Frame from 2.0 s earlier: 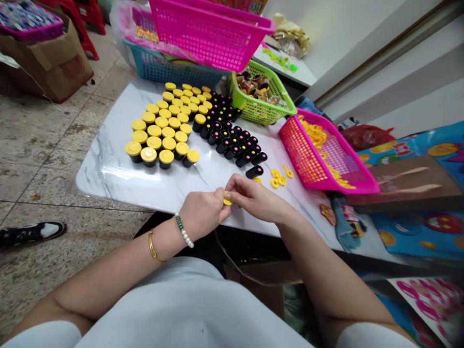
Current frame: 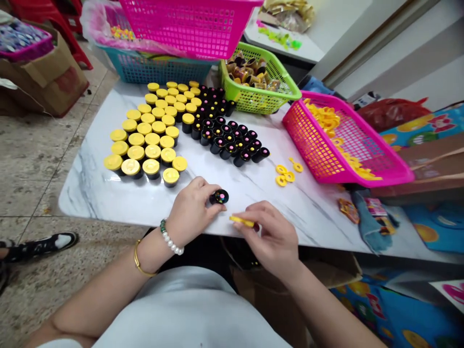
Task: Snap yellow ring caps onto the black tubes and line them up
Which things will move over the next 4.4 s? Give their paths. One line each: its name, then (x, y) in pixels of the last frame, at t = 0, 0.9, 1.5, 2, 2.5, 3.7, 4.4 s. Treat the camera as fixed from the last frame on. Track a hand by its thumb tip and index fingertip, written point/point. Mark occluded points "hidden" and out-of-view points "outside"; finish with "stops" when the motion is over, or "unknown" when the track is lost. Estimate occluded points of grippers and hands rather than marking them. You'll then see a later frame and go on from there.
black tube: (219, 197) (217, 199) (216, 201) (216, 203) (215, 203) (174, 164) (174, 164)
yellow ring cap: (241, 221) (221, 197) (222, 199) (219, 201) (218, 199) (173, 156) (173, 156)
left hand: (220, 205)/(222, 194) (223, 205)/(220, 203) (225, 195)/(220, 203) (224, 207)/(220, 200) (218, 208)/(214, 193) (232, 176)/(219, 160) (243, 179)/(232, 174)
right hand: (232, 222)/(229, 217) (217, 188)/(222, 193) (217, 188)/(228, 191) (224, 190)/(229, 195) (216, 206)/(216, 194) (296, 94)/(266, 113) (257, 97)/(227, 118)

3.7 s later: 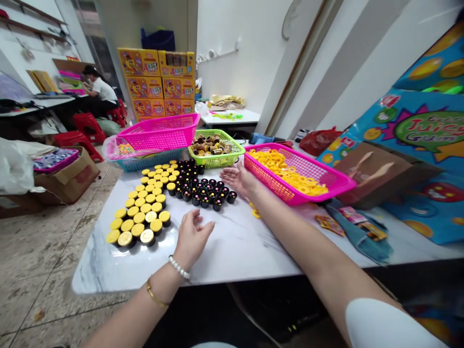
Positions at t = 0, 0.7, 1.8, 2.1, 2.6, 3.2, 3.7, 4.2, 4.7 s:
black tube: hidden hidden (210, 226) (203, 240) (203, 246) (197, 249) (202, 253) (201, 256) hidden
yellow ring cap: hidden hidden hidden (245, 219) (253, 221) (258, 227) (238, 252) (201, 255) (202, 254)
left hand: (212, 222)/(201, 211) (224, 222)/(214, 220) (213, 232)/(207, 227) (202, 245)/(199, 241) (206, 251)/(200, 243) (201, 257)/(192, 246) (201, 262)/(198, 253) (203, 262)/(198, 257) (197, 251)/(199, 264)
right hand: (237, 158)/(226, 170) (216, 164)/(202, 179) (247, 167)/(239, 174) (248, 223)/(247, 217) (249, 230)/(255, 221) (257, 231)/(257, 223) (230, 245)/(231, 241) (190, 244)/(203, 246) (192, 244)/(205, 246)

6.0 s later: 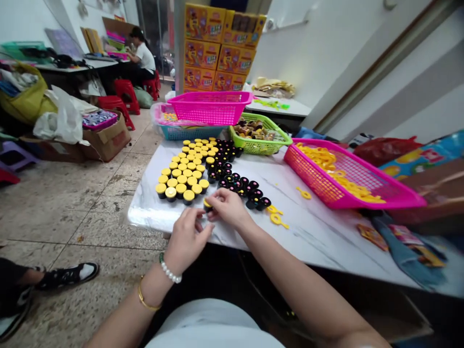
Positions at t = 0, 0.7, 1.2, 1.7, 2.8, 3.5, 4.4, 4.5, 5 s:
black tube: hidden hidden (233, 194) (235, 206) (241, 226) (237, 225) (236, 227) (236, 227) (235, 222)
yellow ring cap: (276, 218) (284, 221) (290, 223) (268, 235) (251, 227) (240, 221) (240, 221) (241, 222) (240, 218)
left hand: (212, 225)/(209, 215) (239, 209)/(233, 200) (235, 199)/(236, 191) (237, 208)/(238, 209) (241, 232)/(238, 223) (241, 228)/(236, 227) (240, 222)/(242, 220) (241, 226)/(242, 215) (241, 228)/(242, 225)
right hand: (204, 198)/(211, 200) (278, 218)/(277, 216) (287, 236)/(286, 226) (269, 243)/(268, 229) (251, 224)/(255, 220) (240, 213)/(247, 218) (241, 213)/(245, 219) (242, 213)/(244, 219) (236, 218)/(242, 216)

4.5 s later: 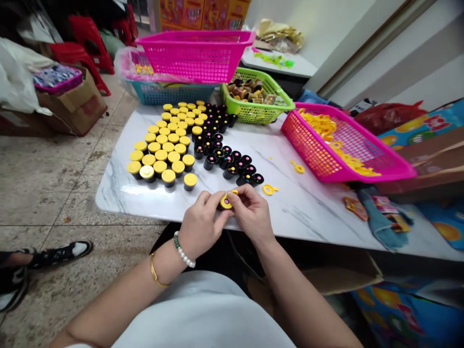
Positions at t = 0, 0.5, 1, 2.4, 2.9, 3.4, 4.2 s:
black tube: (221, 205) (221, 199) (194, 183) stops
yellow ring cap: (226, 201) (225, 196) (194, 176) stops
black tube: (231, 172) (231, 172) (231, 172) (220, 194) (221, 203) (222, 204) (225, 205)
yellow ring cap: (268, 189) (268, 189) (268, 189) (249, 227) (227, 202) (219, 202) (220, 201)
left hand: (226, 205)/(228, 192) (226, 206)/(228, 203) (204, 200)/(196, 182) (222, 196)/(220, 190) (223, 208)/(223, 199) (226, 210)/(224, 206) (231, 209)/(228, 203)
right hand: (228, 192)/(230, 197) (221, 198)/(228, 194) (193, 173)/(197, 175) (252, 232)/(245, 225) (228, 200)/(225, 194) (224, 199)/(231, 201) (233, 194)/(233, 196)

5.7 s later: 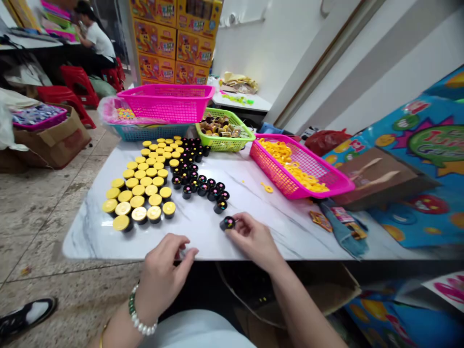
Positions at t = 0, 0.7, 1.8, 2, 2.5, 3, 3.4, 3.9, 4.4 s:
black tube: (228, 223) (204, 231) (202, 229) (205, 232) (206, 232) (204, 233) (204, 236) (207, 239) hidden
yellow ring cap: (268, 189) (268, 189) (247, 197) (282, 212) (235, 232) (203, 233) (201, 234) (203, 238) (201, 230)
left hand: (190, 249)/(188, 241) (208, 239)/(205, 227) (207, 235)/(205, 225) (208, 236)/(206, 226) (208, 238)/(206, 230) (210, 241)/(207, 235) (210, 241)/(208, 240) (211, 239)/(210, 229) (210, 241)/(211, 237)
right hand: (225, 229)/(227, 223) (269, 201)/(267, 196) (246, 202)/(246, 194) (279, 213)/(281, 208) (235, 233)/(232, 221) (203, 229)/(210, 228) (201, 228)/(211, 229) (208, 226)/(210, 229) (201, 237)/(211, 231)

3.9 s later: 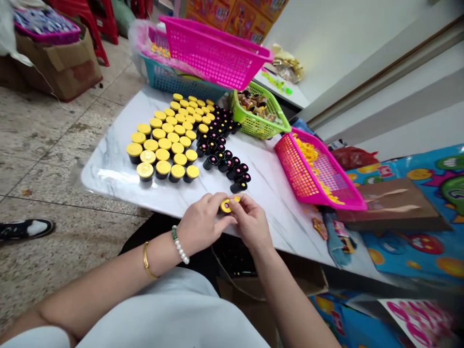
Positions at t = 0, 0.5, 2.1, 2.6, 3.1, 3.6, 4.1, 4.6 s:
black tube: (221, 209) hidden (130, 172) stops
yellow ring cap: (226, 206) (224, 198) (129, 164) stops
black tube: (239, 187) (239, 187) (236, 182) (215, 193) (213, 194) (214, 196) (217, 195) (219, 196)
left hand: (229, 210)/(229, 200) (225, 211)/(226, 208) (137, 190)/(131, 184) (226, 203)/(222, 182) (220, 203)/(219, 186) (218, 202)/(219, 185) (225, 203)/(222, 187) (225, 203)/(221, 186)
right hand: (231, 197)/(229, 201) (223, 205)/(230, 203) (239, 184)/(248, 185) (312, 165)/(310, 163) (311, 190)/(311, 166) (306, 181)/(308, 160) (302, 183)/(303, 161) (314, 173)/(317, 161)

